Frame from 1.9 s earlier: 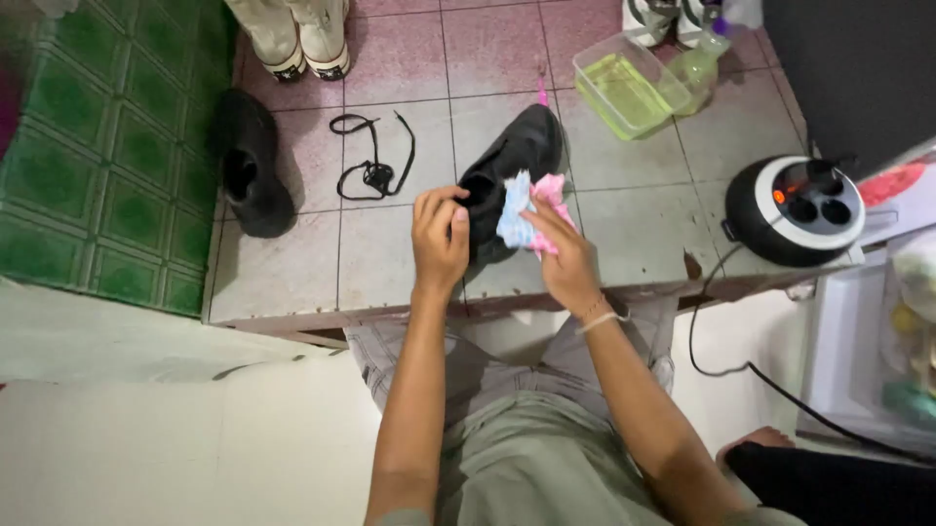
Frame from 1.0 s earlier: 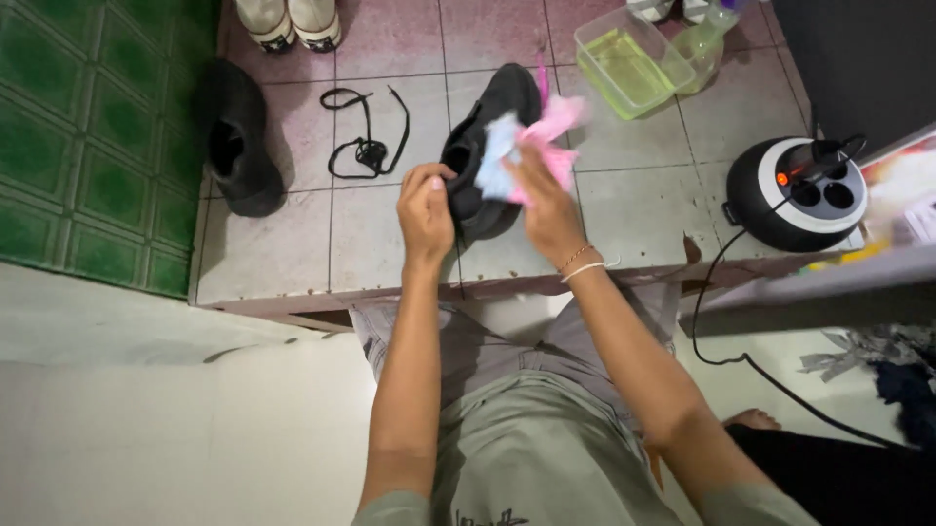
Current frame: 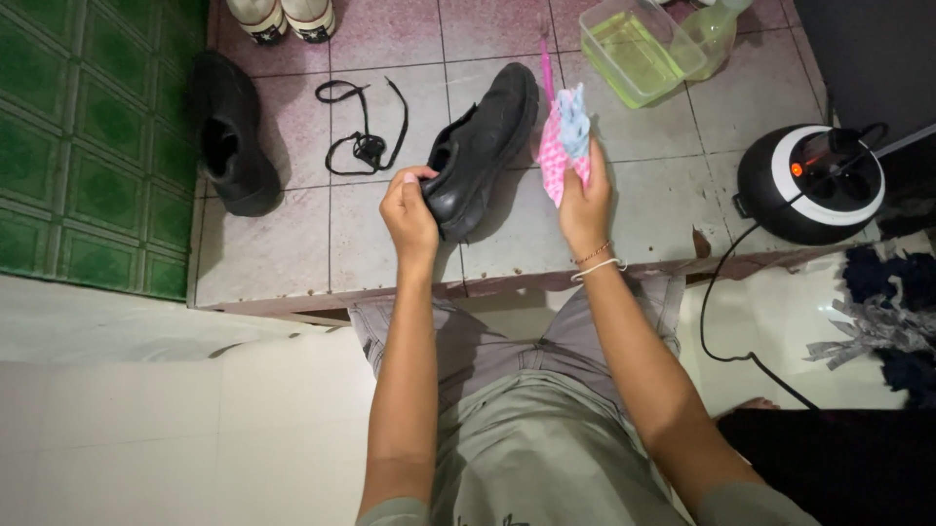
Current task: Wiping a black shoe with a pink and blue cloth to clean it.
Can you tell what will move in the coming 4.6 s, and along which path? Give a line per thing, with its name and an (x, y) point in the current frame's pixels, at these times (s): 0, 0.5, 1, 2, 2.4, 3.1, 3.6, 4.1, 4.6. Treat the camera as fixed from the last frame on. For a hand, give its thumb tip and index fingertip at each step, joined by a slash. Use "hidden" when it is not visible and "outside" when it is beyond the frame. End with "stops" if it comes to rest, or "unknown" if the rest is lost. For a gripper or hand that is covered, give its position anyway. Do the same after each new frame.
black shoe: (480, 150) (482, 150) (490, 153) (500, 157) (501, 160) (516, 171) (516, 198) (511, 190) (525, 189)
pink and blue cloth: (566, 142) (557, 145) (561, 148) (579, 154) (580, 154) (661, 167) (570, 144) (564, 189) (656, 180)
left hand: (410, 179)/(439, 181) (411, 179)/(440, 181) (424, 179)/(454, 185) (441, 189)/(461, 208) (446, 188)/(460, 216) (449, 206)/(456, 226) (489, 218)/(475, 242) (480, 217)/(473, 243) (474, 220)/(470, 246)
right hand: (572, 172)/(587, 130) (562, 169)/(575, 132) (562, 172)/(573, 136) (594, 154)/(607, 138) (604, 150)/(608, 136) (680, 175)/(683, 161) (559, 171)/(541, 142) (551, 221)/(539, 196) (685, 185)/(685, 166)

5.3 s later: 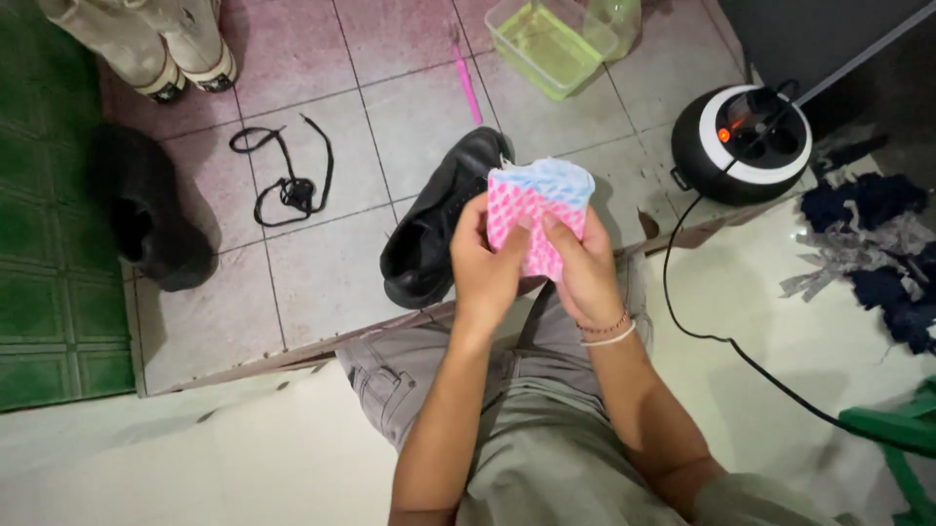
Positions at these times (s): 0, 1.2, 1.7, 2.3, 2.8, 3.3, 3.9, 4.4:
black shoe: (439, 216) (453, 196) (451, 186) (457, 168) (441, 203) (456, 192) (450, 205) (443, 201)
pink and blue cloth: (537, 212) (466, 238) (559, 139) (452, 211) (474, 140) (450, 198) (510, 105) (506, 123)
left hand: (530, 221)/(508, 193) (440, 256)/(373, 224) (448, 250)/(448, 264) (455, 255)/(450, 255) (453, 255)/(453, 263) (452, 272)/(446, 271) (454, 271)/(436, 273) (442, 259)/(413, 267)
right hand: (553, 217)/(553, 195) (483, 258)/(463, 235) (575, 166)/(575, 121) (440, 233)/(405, 220) (462, 166)/(427, 152) (438, 225)/(409, 224) (526, 142)/(524, 103) (522, 142)/(490, 108)

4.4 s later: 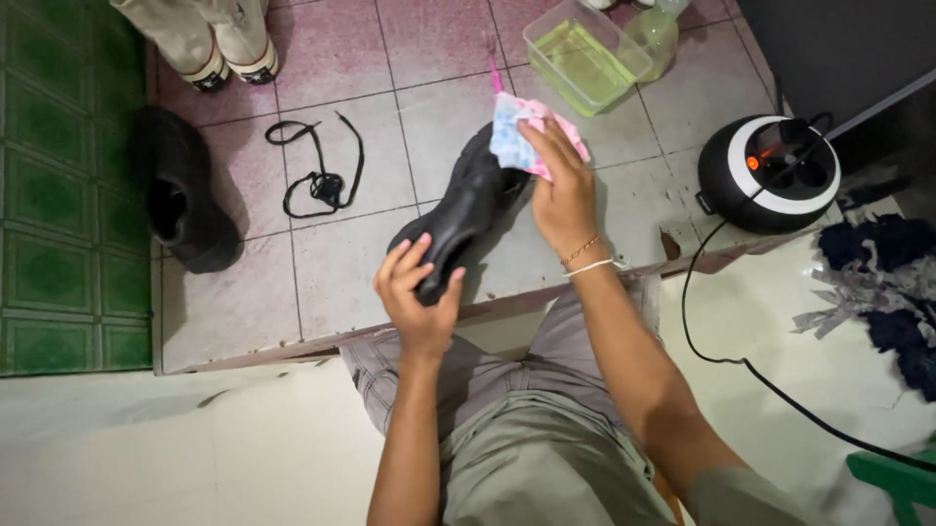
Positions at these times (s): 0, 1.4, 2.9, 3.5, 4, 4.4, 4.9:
black shoe: (468, 207) (463, 237) (462, 240) (467, 235) (474, 230) (493, 176) (471, 174)
pink and blue cloth: (534, 137) (546, 202) (548, 213) (600, 209) (587, 215) (590, 219) (511, 134)
left hand: (462, 264)/(433, 270) (393, 230)/(381, 236) (401, 262)/(408, 265) (422, 294)/(412, 280) (411, 245)/(434, 272) (477, 211)/(470, 185) (478, 210)/(476, 184)
right hand: (547, 157)/(520, 123) (554, 216)/(523, 195) (542, 230)/(528, 202) (622, 215)/(616, 198) (613, 215)/(602, 200) (613, 221)/(606, 201) (477, 167)/(450, 141)

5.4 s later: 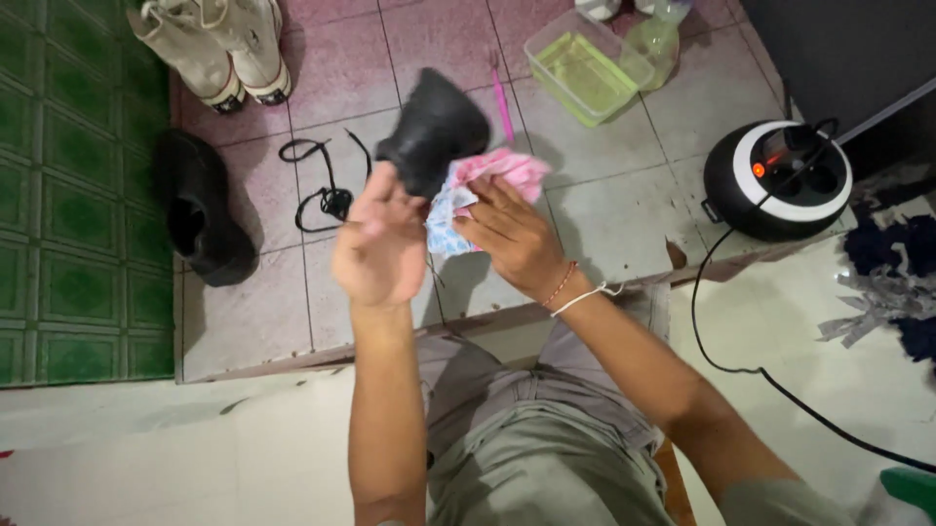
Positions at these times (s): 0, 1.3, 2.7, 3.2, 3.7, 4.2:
black shoe: (434, 134) (474, 209) (466, 231) (468, 216) (460, 229) (456, 230)
pink and blue cloth: (483, 196) (475, 268) (500, 180) (556, 197) (545, 184) (532, 201)
left hand: (380, 232)/(400, 153) (405, 248)/(421, 274) (450, 261)/(422, 213) (447, 262)/(416, 214) (419, 249)/(386, 215) (421, 252)/(393, 222)
right hand: (471, 223)/(447, 219) (485, 298)/(457, 286) (488, 193)/(459, 180) (557, 216)/(531, 189) (539, 199)/(513, 183) (531, 219)/(510, 198)

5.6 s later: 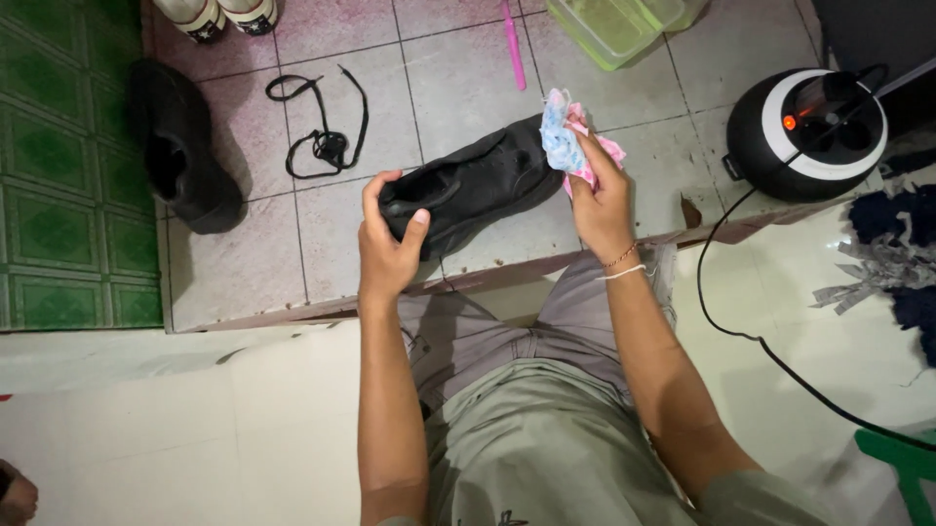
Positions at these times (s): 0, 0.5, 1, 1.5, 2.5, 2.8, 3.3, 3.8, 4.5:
black shoe: (474, 186) (474, 186) (476, 189) (477, 186) (463, 179) (476, 175) (465, 197) (467, 197) (444, 169)
pink and blue cloth: (576, 140) (578, 141) (579, 144) (582, 144) (505, 214) (477, 198) (534, 193) (558, 166) (612, 160)
left hand: (425, 211)/(398, 173) (428, 214)/(399, 176) (431, 216)/(403, 176) (431, 217)/(403, 176) (396, 206)/(397, 183) (378, 205)/(402, 181) (384, 207)/(403, 179) (381, 208)/(398, 181) (367, 211)/(374, 203)
right hand: (573, 172)/(573, 130) (574, 172)/(576, 132) (574, 176)/(581, 137) (578, 174)/(588, 135) (494, 245)/(468, 219) (458, 213)/(433, 183) (528, 216)/(498, 192) (568, 189)/(542, 164) (604, 183)/(609, 145)

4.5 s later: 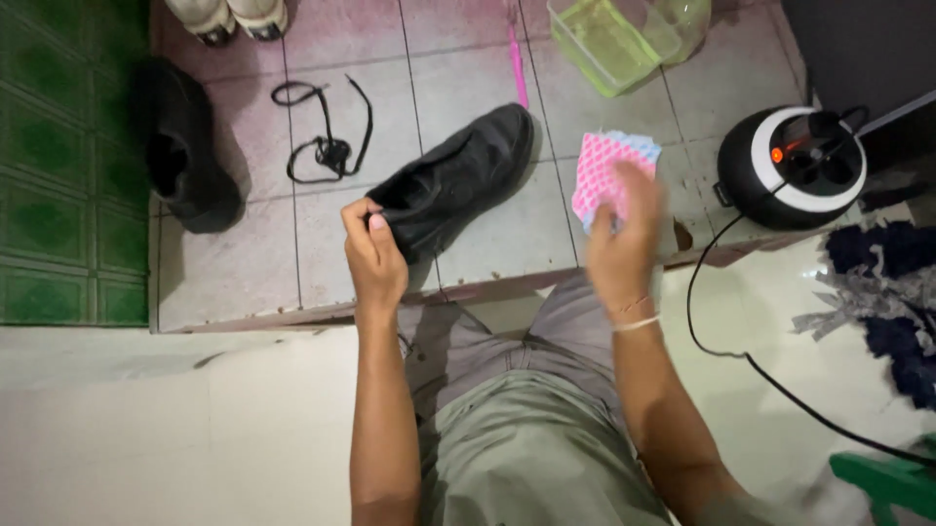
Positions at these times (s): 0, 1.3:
black shoe: (450, 180) (473, 176)
left hand: (373, 219)/(380, 211) (425, 227)/(407, 218)
right hand: (606, 200)/(612, 163) (345, 450)/(375, 434)

